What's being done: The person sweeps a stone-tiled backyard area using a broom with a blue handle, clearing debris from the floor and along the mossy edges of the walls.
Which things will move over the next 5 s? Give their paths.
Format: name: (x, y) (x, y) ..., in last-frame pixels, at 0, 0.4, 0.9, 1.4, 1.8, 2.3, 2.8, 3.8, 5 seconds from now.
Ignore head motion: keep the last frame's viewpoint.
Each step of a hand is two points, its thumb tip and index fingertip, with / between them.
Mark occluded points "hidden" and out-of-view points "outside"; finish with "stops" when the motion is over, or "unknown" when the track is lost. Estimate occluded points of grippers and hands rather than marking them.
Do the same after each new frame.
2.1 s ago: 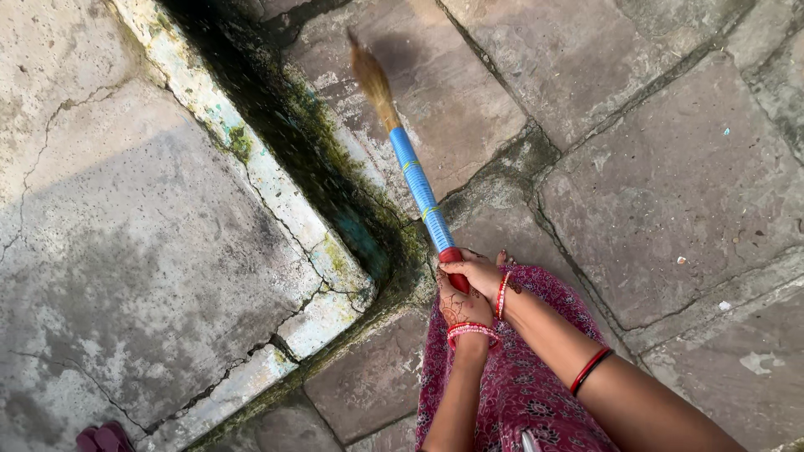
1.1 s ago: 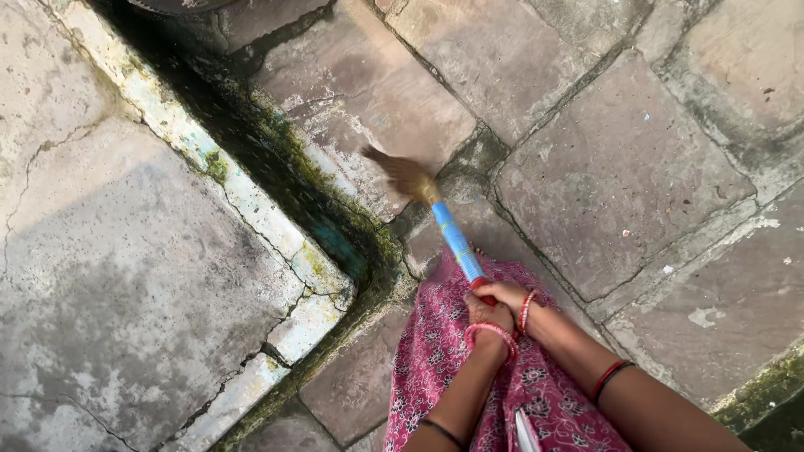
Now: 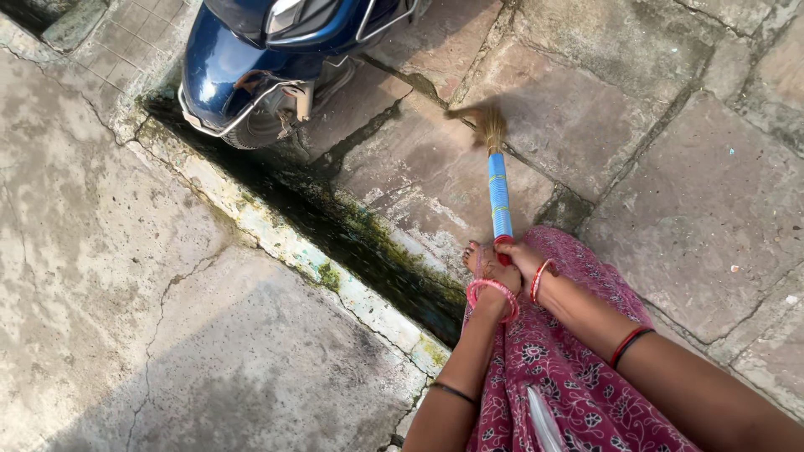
grass broom with blue handle: (498, 180) (382, 190) (390, 138) (422, 145) (515, 115) (452, 94) (551, 64) (560, 156) (799, 157)
left hand: (511, 271)/(492, 246) (443, 285)/(416, 268) (430, 201)/(415, 193) (466, 237)/(454, 226) (509, 182)/(501, 172) (488, 174)/(466, 162) (516, 179)/(504, 158) (562, 264)/(557, 246) (775, 248)/(756, 232)
right hand: (497, 248)/(491, 252) (416, 271)/(416, 267) (414, 191)/(411, 193) (440, 236)/(441, 231) (497, 175)/(493, 176) (466, 161)/(465, 159) (504, 162)/(512, 153) (578, 262)/(570, 253) (754, 231)/(744, 232)

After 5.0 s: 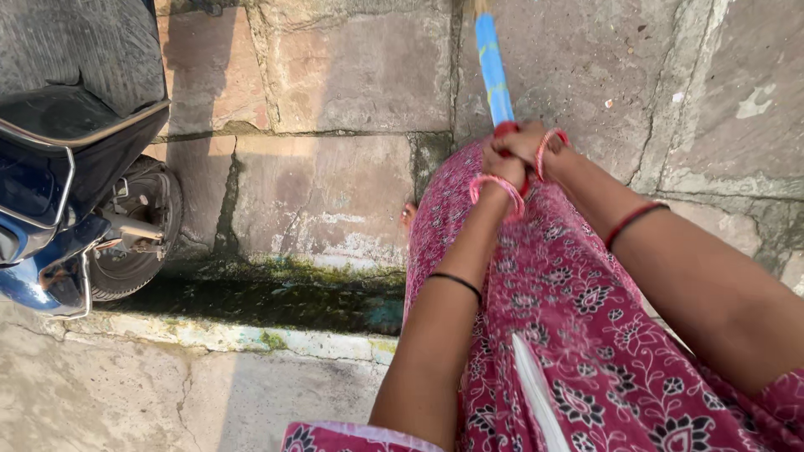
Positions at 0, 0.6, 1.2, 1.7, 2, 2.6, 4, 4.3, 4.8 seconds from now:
grass broom with blue handle: (487, 53) (377, 137) (233, 43) outside outside outside outside outside outside
left hand: (521, 148)/(507, 136) (430, 178)/(418, 180) (330, 116)/(315, 117) outside outside outside outside outside outside
right hand: (494, 145)/(497, 143) (415, 187)/(421, 191) (318, 133)/(324, 129) outside (335, 6)/outside outside outside outside outside

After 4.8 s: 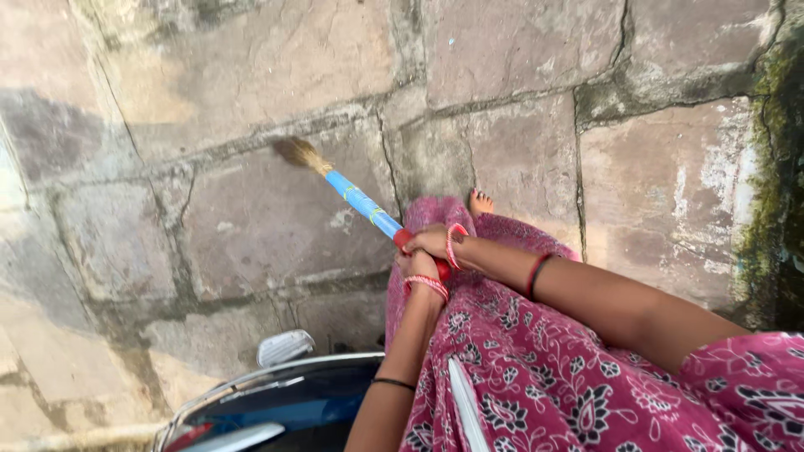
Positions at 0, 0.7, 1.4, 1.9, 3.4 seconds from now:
grass broom with blue handle: (350, 195) (496, 173) (495, 157) (294, 111) (604, 38)
left hand: (424, 238)/(426, 237) (481, 235)/(479, 243) (454, 221)/(452, 224) (362, 171)/(357, 175) (545, 135)/(546, 140)
right hand: (405, 251)/(408, 246) (478, 226)/(475, 240) (449, 213)/(447, 232) (400, 190)/(401, 199) (544, 117)/(534, 121)

